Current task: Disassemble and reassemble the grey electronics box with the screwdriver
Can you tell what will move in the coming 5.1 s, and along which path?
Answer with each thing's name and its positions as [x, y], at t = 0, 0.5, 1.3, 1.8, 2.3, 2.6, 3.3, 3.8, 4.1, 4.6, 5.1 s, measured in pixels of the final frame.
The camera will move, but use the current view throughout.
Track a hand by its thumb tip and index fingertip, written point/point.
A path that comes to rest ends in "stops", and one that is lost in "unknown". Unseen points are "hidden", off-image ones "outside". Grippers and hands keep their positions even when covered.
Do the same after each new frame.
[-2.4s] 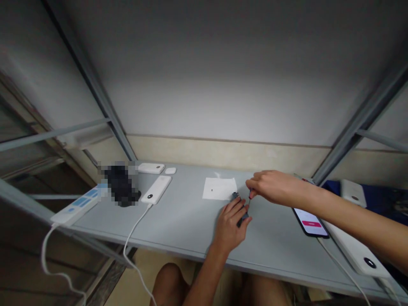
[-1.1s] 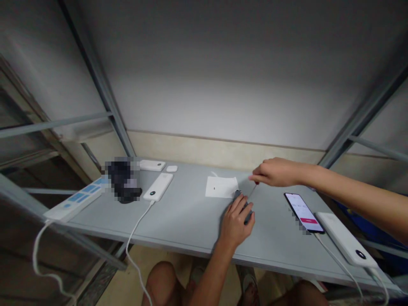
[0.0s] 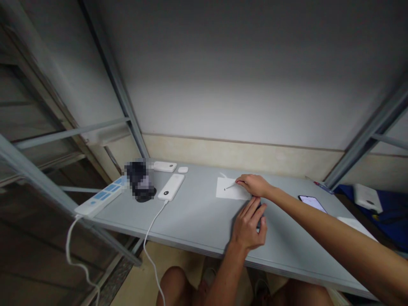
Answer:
small red-handled screwdriver: [236, 182] [234, 184] [242, 182] [266, 199] [267, 203] stops
left hand: [263, 219]/[268, 206] [260, 218]/[265, 207] [227, 202]/[232, 198] [246, 199]/[242, 196] [249, 200]/[246, 199] stops
right hand: [238, 182]/[236, 184] [236, 183]/[234, 185] [244, 181]/[239, 182] [272, 200]/[265, 199] [272, 202]/[265, 203] [272, 202]/[265, 204] stops

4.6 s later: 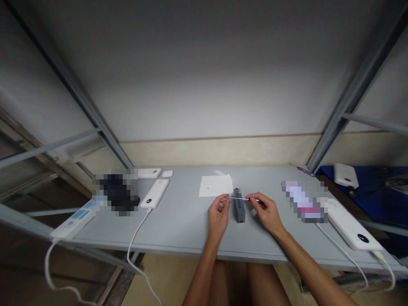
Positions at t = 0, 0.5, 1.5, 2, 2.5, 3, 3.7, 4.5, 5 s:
small red-handled screwdriver: [248, 199] [247, 200] [251, 200] [256, 196] [256, 194] [265, 188] [267, 189] [267, 190] [255, 188]
left hand: [230, 198]/[229, 196] [229, 198]/[229, 198] [230, 205]/[233, 202] [231, 205]/[234, 202] [232, 205]/[236, 197] [246, 215]/[248, 207] [238, 211]/[242, 205] [241, 210]/[242, 195] [241, 212]/[237, 195]
right hand: [250, 198]/[246, 200] [250, 199]/[246, 201] [259, 202]/[250, 201] [258, 196]/[263, 190] [256, 195]/[260, 191] [268, 186]/[272, 186] [268, 186]/[273, 186] [269, 187]/[276, 179] [252, 190]/[252, 180]

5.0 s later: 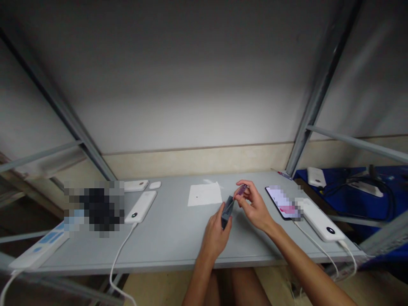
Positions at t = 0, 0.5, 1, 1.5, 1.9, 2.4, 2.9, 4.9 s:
small red-handled screwdriver: [239, 193] [233, 196] [230, 197] [223, 204] [227, 202] [228, 202] [227, 199] hidden
left hand: [229, 218]/[225, 202] [231, 219]/[228, 204] [231, 219]/[230, 206] [231, 221]/[231, 213] [232, 220]/[232, 211] stops
right hand: [236, 196]/[236, 186] [231, 199]/[230, 190] [230, 200]/[226, 200] [226, 206]/[223, 204] [225, 206]/[231, 198] [225, 205]/[232, 199] [229, 204]/[228, 200] unknown

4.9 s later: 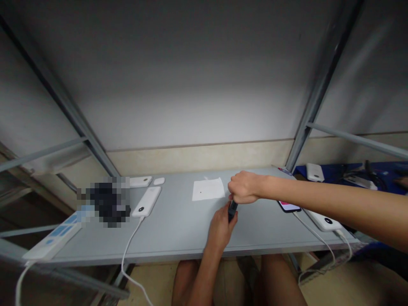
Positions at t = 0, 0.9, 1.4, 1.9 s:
small red-handled screwdriver: hidden [209, 189] [209, 188] [226, 190]
left hand: [235, 214]/[234, 203] [233, 213]/[232, 207] [233, 213]/[232, 206] [208, 202]/[214, 201]

